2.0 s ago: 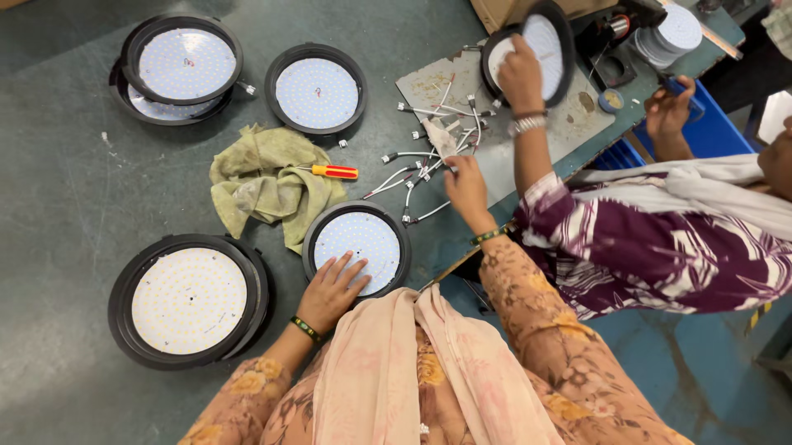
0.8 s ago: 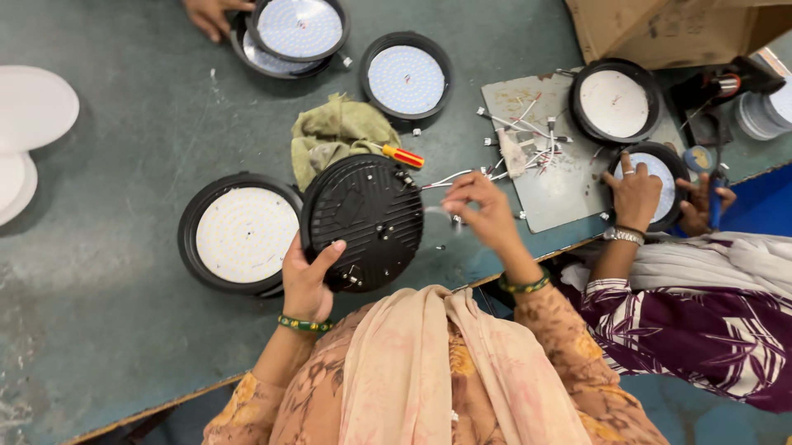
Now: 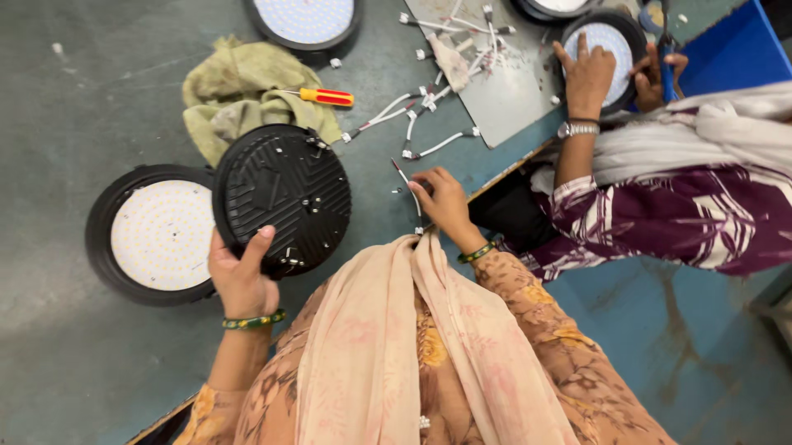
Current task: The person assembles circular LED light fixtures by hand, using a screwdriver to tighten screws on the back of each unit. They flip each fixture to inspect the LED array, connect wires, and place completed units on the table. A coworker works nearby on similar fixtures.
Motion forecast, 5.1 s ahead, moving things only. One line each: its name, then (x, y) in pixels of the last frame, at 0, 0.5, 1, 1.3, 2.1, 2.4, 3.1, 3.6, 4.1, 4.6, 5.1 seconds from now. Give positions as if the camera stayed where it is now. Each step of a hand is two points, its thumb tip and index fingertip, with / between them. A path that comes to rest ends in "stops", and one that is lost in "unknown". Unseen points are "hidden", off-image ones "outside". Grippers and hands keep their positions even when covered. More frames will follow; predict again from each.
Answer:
round black fixture with bluish-white LED panel: (282, 200) (277, 197) (286, 190) (298, 182) (304, 178) (298, 178) (356, 184) (357, 189) (351, 192) (360, 204) (336, 210)
short white wire with connector: (411, 194) (396, 162) (347, 190) (350, 186) (380, 179) hidden hidden hidden hidden hidden hidden
left hand: (270, 230)/(243, 201) (276, 225)/(255, 204) (300, 223)/(279, 206) (313, 216)/(297, 209) (329, 222)/(312, 209) (331, 224)/(308, 208) (345, 270)/(352, 253) (347, 275)/(355, 255) (346, 269)/(353, 249) (350, 279)/(357, 261) (353, 268)/(346, 251)
right hand: (412, 185)/(416, 178) (393, 154)/(392, 153) (349, 193)/(348, 185) (348, 188)/(348, 179) (586, 34)/(575, 20) (580, 39)/(573, 33) (570, 35)/(557, 25) (567, 34)/(554, 28) (570, 39)/(564, 28) (572, 44)/(570, 43) (422, 180)/(416, 173)

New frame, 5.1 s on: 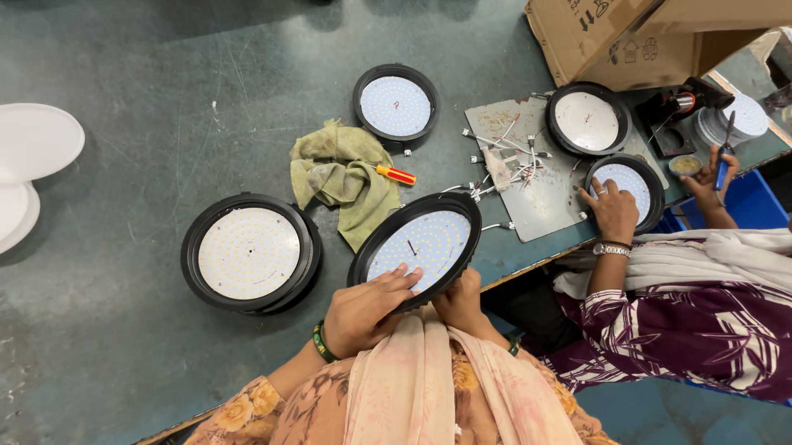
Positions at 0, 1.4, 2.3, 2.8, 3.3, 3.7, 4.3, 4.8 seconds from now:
round black fixture with bluish-white LED panel: (415, 252) (416, 237) (517, 149) (617, 93) (611, 103) stops
round black fixture with bluish-white LED panel: (396, 104) (396, 104) (396, 104) (396, 104) (396, 104) (432, 94) (452, 128) (415, 226)
left hand: (406, 307)/(408, 289) (398, 276)/(415, 269) (401, 231)/(404, 197) (394, 258)/(393, 234) (416, 250)/(412, 230) (390, 267)/(380, 250) (388, 279)/(381, 260) (388, 241)/(388, 231)
right hand: (464, 255)/(460, 248) (493, 237)/(448, 251) (531, 175)/(526, 174) (620, 95)/(624, 99) (451, 135)/(453, 109) (437, 134)/(437, 127) (504, 95)/(495, 103) (442, 274)/(436, 272)

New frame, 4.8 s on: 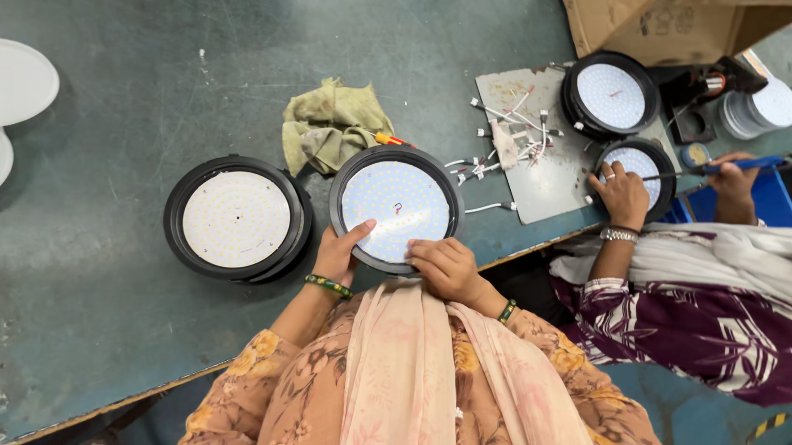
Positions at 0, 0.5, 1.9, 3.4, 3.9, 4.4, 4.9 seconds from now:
round black fixture with bluish-white LED panel: (396, 209) (281, 95) outside stops
round black fixture with warm-white LED panel: (235, 219) (235, 219) (235, 219) (235, 219) (235, 219) (253, 214) (227, 196)
green cloth rag: (332, 127) (332, 127) (356, 186) (381, 225) stops
yellow and red screwdriver: (387, 138) (387, 138) (387, 138) (400, 165) (409, 165) (445, 181) (400, 194)
left hand: (367, 223)/(368, 212) (239, 127)/(253, 120) (388, 222)/(373, 199) (174, 343)/(185, 325) (180, 312)/(158, 264) (220, 251)/(243, 235) (217, 214)/(202, 206)
right hand: (419, 262)/(413, 260) (417, 238)/(428, 216) (385, 192)/(370, 193) (415, 157)/(410, 152) (424, 160)/(420, 155) (442, 192)/(439, 181) (411, 207)/(399, 189)

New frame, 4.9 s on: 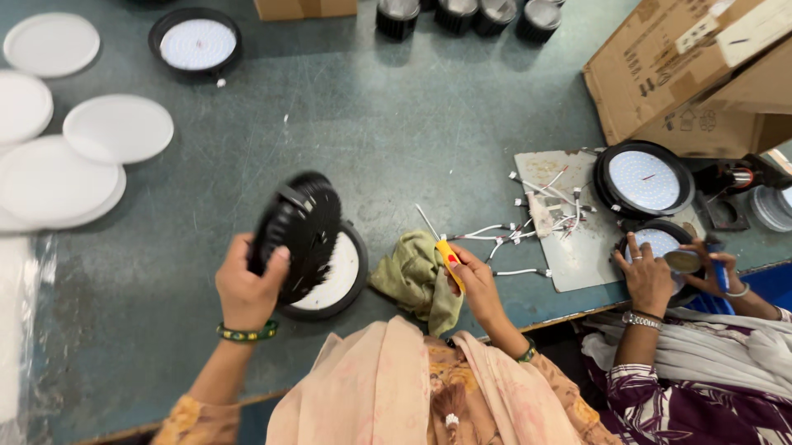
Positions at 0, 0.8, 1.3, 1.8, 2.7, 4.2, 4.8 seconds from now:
round black fixture with warm-white LED panel: (297, 237) (381, 273) (373, 281) (381, 272) (385, 264) (465, 314) (357, 266)
yellow and red screwdriver: (445, 252) (446, 320) (436, 320) (437, 313) (440, 297) hidden (417, 304)
left hand: (287, 252)/(274, 244) (359, 296)/(352, 273) (367, 317)/(360, 310) (375, 317)/(369, 306) (381, 310)/(373, 300) (427, 374)/(456, 367) (346, 311)/(336, 296)
right hand: (454, 265)/(442, 247) (453, 334)/(455, 314) (444, 341)/(437, 325) (444, 333)/(447, 319) (460, 314)/(454, 307) (636, 255)/(625, 250) (419, 312)/(433, 301)

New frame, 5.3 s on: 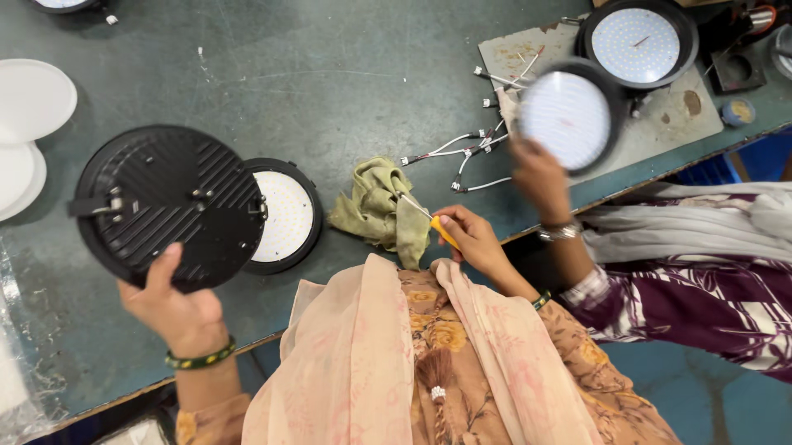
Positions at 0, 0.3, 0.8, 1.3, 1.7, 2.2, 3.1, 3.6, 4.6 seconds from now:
round black fixture with warm-white LED panel: (171, 208) (273, 220) (357, 216) (384, 216) (384, 215) (380, 208) (349, 209) (343, 216) (381, 207)
yellow and red screwdriver: (438, 224) (429, 220) (433, 239) (424, 242) hidden hidden (483, 209) (433, 180) (435, 162)
left hand: (179, 248)/(142, 227) (271, 256)/(250, 242) (360, 254)/(345, 235) (385, 260)/(372, 249) (386, 257)/(372, 246) (379, 237)/(367, 221) (329, 229)/(321, 213) (324, 240)/(309, 221) (359, 233)/(346, 216)
right hand: (442, 219)/(432, 218) (432, 225)/(426, 217) (434, 244)/(425, 230) (426, 251)/(409, 227) (429, 254)/(406, 224) (404, 220)/(403, 208) (485, 143)/(477, 140) (428, 124)/(426, 116) (445, 211)/(435, 207)

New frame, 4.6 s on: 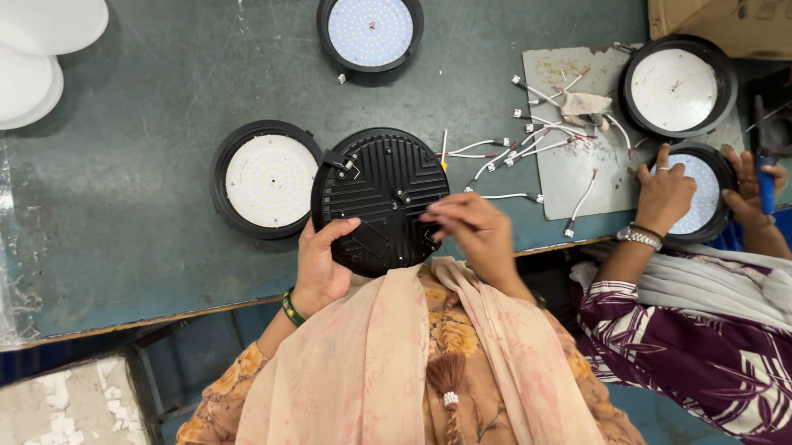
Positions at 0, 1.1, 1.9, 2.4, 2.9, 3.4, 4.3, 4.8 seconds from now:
round black fixture with warm-white LED panel: (380, 201) (371, 195) (250, 197) (314, 188) (333, 182) (342, 180) (375, 174) (393, 184)
yellow and red screwdriver: (444, 158) (444, 158) (444, 158) (444, 158) (459, 172) (454, 156) stops
short white wire with connector: (465, 156) (465, 156) (465, 156) (465, 156) (477, 160) (429, 181) (399, 186) hidden
left hand: (352, 223)/(343, 203) (364, 225)/(350, 200) (237, 230)/(219, 200) (295, 216)/(279, 193) (312, 213)/(298, 191) (325, 214)/(308, 191) (368, 223)/(358, 203) (387, 239)/(396, 219)
right hand: (444, 219)/(434, 213) (410, 215)/(396, 197) (506, 180)/(509, 177) (490, 160)/(494, 155) (494, 133)/(490, 132) (425, 184)/(419, 179) (396, 192)/(404, 190) (434, 194)/(434, 177)

